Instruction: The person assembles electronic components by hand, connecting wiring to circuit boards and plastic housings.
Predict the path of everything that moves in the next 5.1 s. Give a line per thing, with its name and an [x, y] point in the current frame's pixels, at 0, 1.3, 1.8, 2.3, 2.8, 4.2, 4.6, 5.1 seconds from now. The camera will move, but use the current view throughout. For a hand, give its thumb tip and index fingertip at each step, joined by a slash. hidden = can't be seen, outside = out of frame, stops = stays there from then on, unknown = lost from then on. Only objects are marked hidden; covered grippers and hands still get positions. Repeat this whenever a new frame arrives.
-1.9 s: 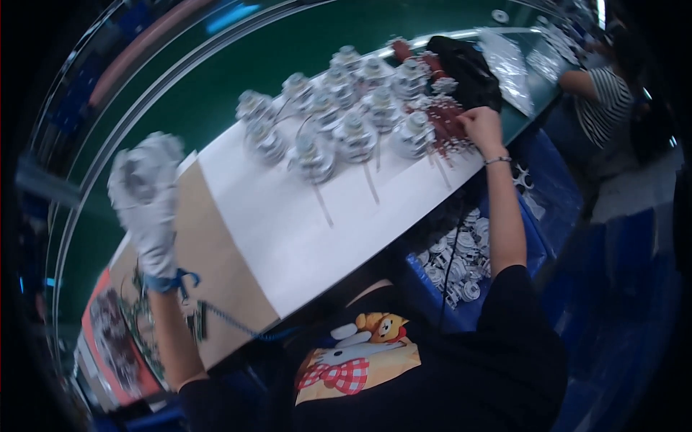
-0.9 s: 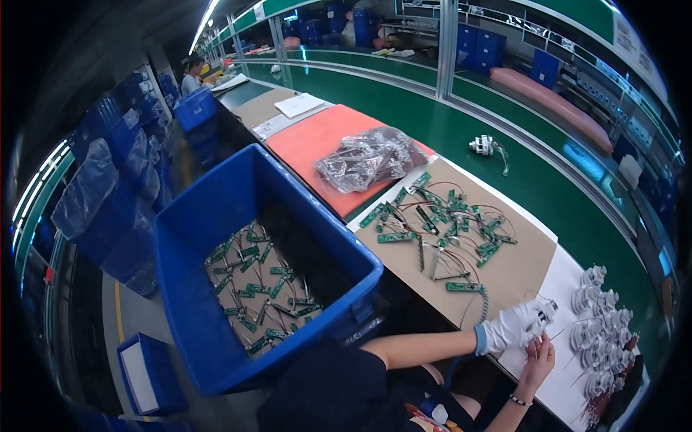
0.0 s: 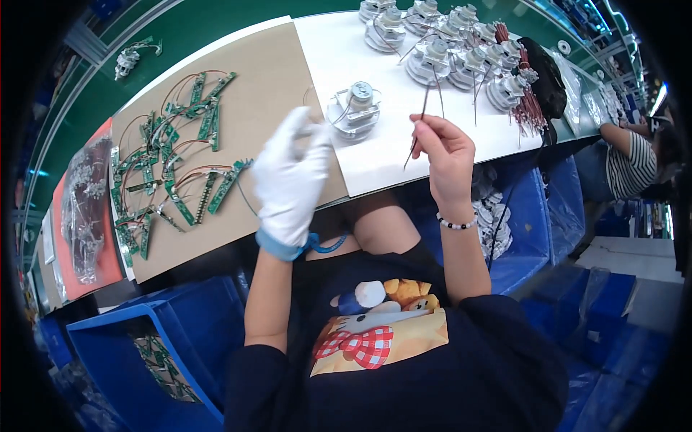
white plastic motor housing: [354, 111] [354, 111] [356, 113] [361, 112] [372, 103] [379, 102] stops
wired pair of green circuit boards: [220, 191] [220, 191] [220, 191] [220, 191] [220, 191] [358, 155] [361, 153] [370, 153]
red and black connector wire: [417, 130] [435, 122] [377, 128] [379, 128] hidden [400, 126] stops
left hand: [326, 134]/[304, 112] [329, 120]/[316, 86] [368, 129]/[351, 89] [373, 130]/[356, 88] [376, 128]/[365, 86] [354, 165]/[345, 170] [359, 164]/[350, 169] [367, 164]/[364, 168]
right hand: [413, 127]/[407, 118] [435, 109]/[429, 101] [380, 135]/[378, 137] [381, 129]/[378, 133] [387, 119]/[381, 123] [378, 145]/[380, 142] [376, 149]/[379, 145] [379, 155]/[381, 147]

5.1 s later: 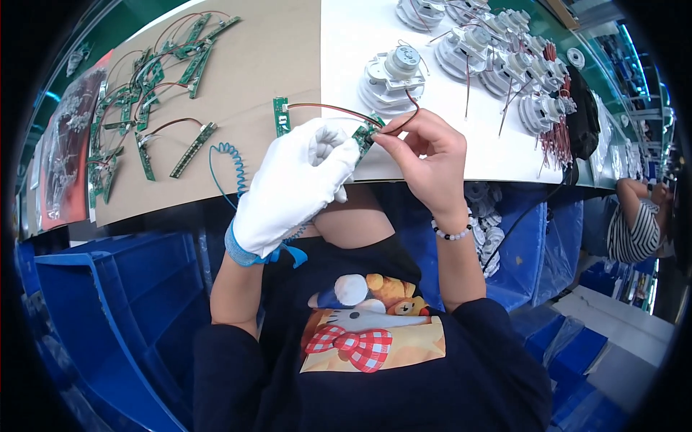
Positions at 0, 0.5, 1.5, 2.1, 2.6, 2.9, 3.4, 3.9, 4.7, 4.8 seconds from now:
wired pair of green circuit boards: [365, 135] [369, 130] [340, 122] [367, 112] [376, 109] [377, 108] [382, 106] [357, 111] [304, 95] [289, 94]
red and black connector wire: [412, 112] [418, 114] [394, 119] [398, 119] [402, 119] [401, 117] [404, 115] [375, 112] [340, 109] [345, 109]
left hand: [356, 147]/[353, 152] [356, 146]/[350, 150] [325, 133]/[322, 136] [350, 140]/[346, 131] [355, 144]/[347, 133] [356, 144]/[349, 134] [363, 141]/[353, 132] [345, 136]/[343, 125] [290, 101]/[288, 93] [263, 90]/[262, 81]
right hand: [376, 141]/[381, 131] [387, 136]/[373, 134] [423, 67]/[427, 74] [396, 91]/[386, 86] [401, 105]/[396, 102] [397, 105]/[393, 96] [400, 101]/[399, 91] [386, 105]/[393, 96] [365, 93]/[354, 81] [394, 117]/[383, 108]

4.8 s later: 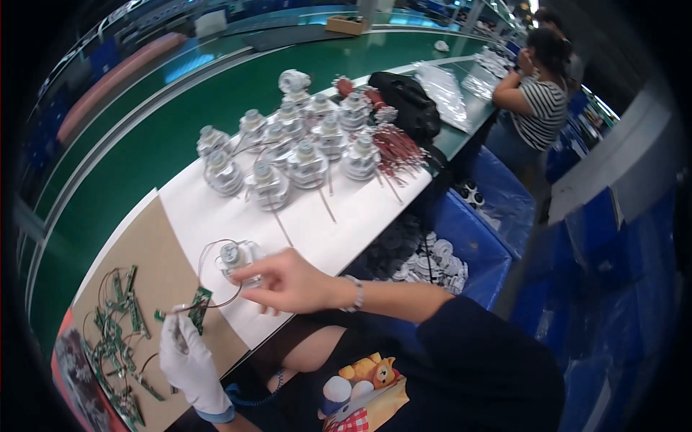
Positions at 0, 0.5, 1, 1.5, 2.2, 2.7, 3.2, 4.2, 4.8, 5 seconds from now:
white plastic motor housing: [238, 261] [236, 258] [110, 139] [83, 191] [59, 284] stops
white plastic motor housing: [293, 82] [293, 82] [293, 82] [293, 82] [241, 96] [147, 194] [243, 265] stops
wired pair of green circuit boards: [198, 308] [200, 332] [129, 170] [131, 176] [71, 292] stops
red and black connector wire: hidden hidden hidden hidden hidden hidden hidden [303, 336] [303, 330] [277, 278]
left hand: [180, 324]/[175, 317] [246, 273]/[225, 251] [118, 133]/[115, 142] [109, 149]/[91, 155] [244, 102]/[234, 99] [149, 198]/[133, 181] [257, 269]/[220, 248] [269, 323]/[266, 325] [247, 311]/[244, 301] [223, 269]/[218, 233]
right hand: [248, 294]/[240, 292] [271, 276]/[272, 275] [292, 289]/[291, 284] [284, 296]/[285, 290] [288, 302]/[291, 301] [295, 268]/[301, 270] [382, 168]/[384, 164] [327, 334]/[333, 330] [316, 334]/[306, 332] [285, 291]/[278, 289]

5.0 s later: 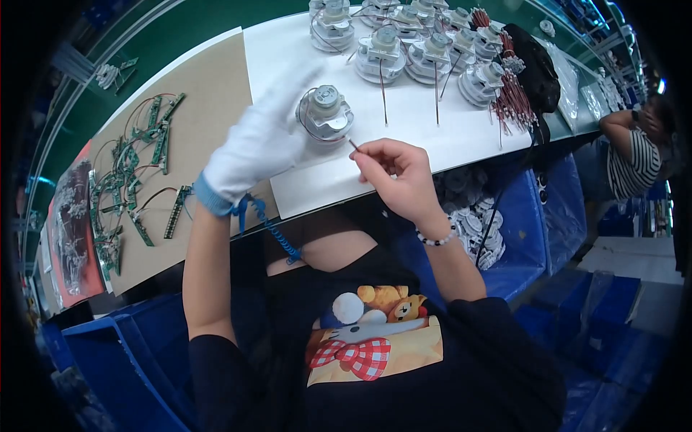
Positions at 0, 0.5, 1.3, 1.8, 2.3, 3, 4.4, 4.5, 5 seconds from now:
white plastic motor housing: [324, 114] [324, 114] [344, 131] [348, 143] [318, 144] [334, 137] [344, 132] stops
wired pair of green circuit boards: [171, 213] [171, 213] [171, 213] [171, 213] [171, 213] [171, 213] [207, 192] [217, 160] [270, 178]
red and black connector wire: [356, 148] [382, 148] [360, 169] [359, 170] [357, 170] [359, 148] [377, 174] [368, 168] [355, 181]
left hand: [302, 110]/[318, 68] [296, 105]/[286, 55] [335, 149]/[345, 102] [355, 169]/[345, 110] [348, 160]/[317, 124] [350, 163]/[333, 116] [209, 203]/[201, 201] [214, 178]/[210, 171] [260, 175]/[253, 168]
right hand: [357, 166]/[349, 161] [388, 134]/[380, 129] [366, 178]/[359, 173] [362, 174]/[361, 171] [364, 176]/[357, 169] [356, 152]/[355, 154] [368, 207]/[367, 212] [357, 202]/[356, 208] [341, 206]/[336, 210]

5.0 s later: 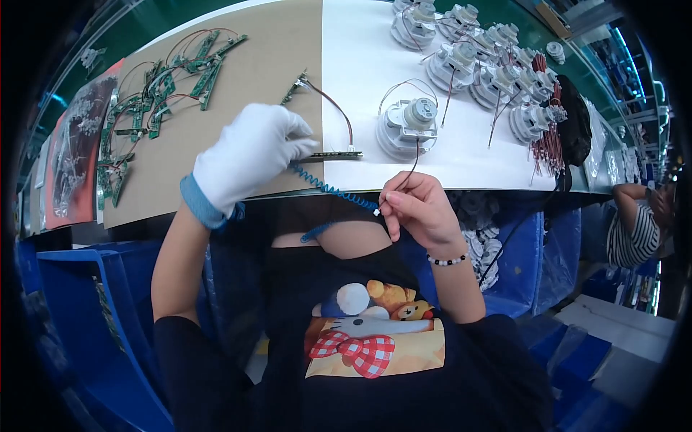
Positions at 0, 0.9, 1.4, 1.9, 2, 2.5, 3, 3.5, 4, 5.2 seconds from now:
white plastic motor housing: [409, 127] [409, 127] [409, 127] [409, 127] [409, 127] [409, 127] [409, 127] [409, 127] [380, 123] [329, 128]
wired pair of green circuit boards: [319, 146] [321, 103] [342, 158] [346, 155] [351, 159] [346, 146] [356, 149] [353, 148] [348, 153] [283, 161]
red and black connector wire: [410, 173] [424, 142] [410, 146] [404, 152] [404, 153] [417, 155] [412, 161] [408, 155] [388, 140] [338, 152]
left hand: [311, 139]/[303, 130] [303, 121]/[308, 126] [334, 181]/[333, 173] [332, 175]/[327, 157] [336, 178]/[336, 165] [327, 172]/[322, 154] [337, 176]/[338, 161] [338, 181]/[337, 161] [336, 184]/[336, 167] [265, 190]/[266, 172]
right hand: [390, 193]/[383, 196] [411, 152]/[400, 150] [386, 150]/[389, 143] [373, 161]/[377, 157] [377, 159]/[383, 156] [389, 165]/[395, 157] [381, 162]/[390, 154] [376, 155]/[382, 152] [377, 153]/[381, 148] [312, 171]/[313, 162]

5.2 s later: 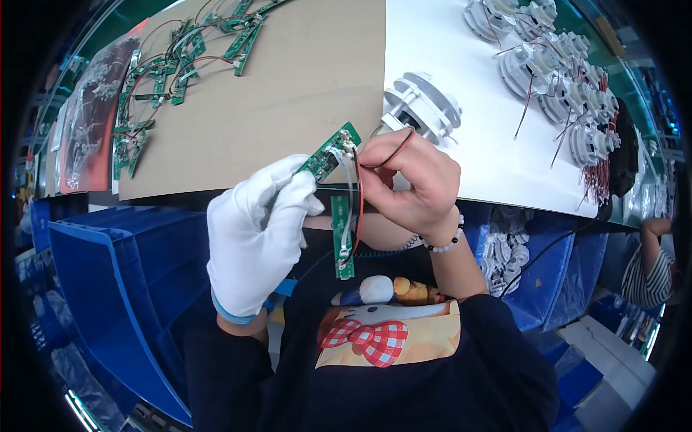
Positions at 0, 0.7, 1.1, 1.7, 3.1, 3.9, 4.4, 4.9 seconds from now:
wired pair of green circuit boards: [330, 154] [333, 149] [318, 145] [322, 155] [326, 154] [363, 124] [384, 135] [394, 142]
red and black connector wire: [396, 150] [425, 137] [402, 138] [371, 144] [372, 132] [394, 119] [419, 138] [429, 147]
left hand: [304, 185]/[307, 162] [302, 174]/[302, 154] [291, 177]/[294, 160] [296, 191]/[296, 163] [305, 170]/[324, 165] [340, 152]/[348, 133] [353, 162]/[360, 140] [363, 169]/[373, 145]
right hand: [361, 166]/[365, 158] [389, 158]/[398, 155] [368, 149]/[379, 142] [358, 166]/[362, 157] [371, 152]/[363, 143] [379, 195]/[396, 161] [402, 152]/[397, 131] [404, 154]/[396, 138]

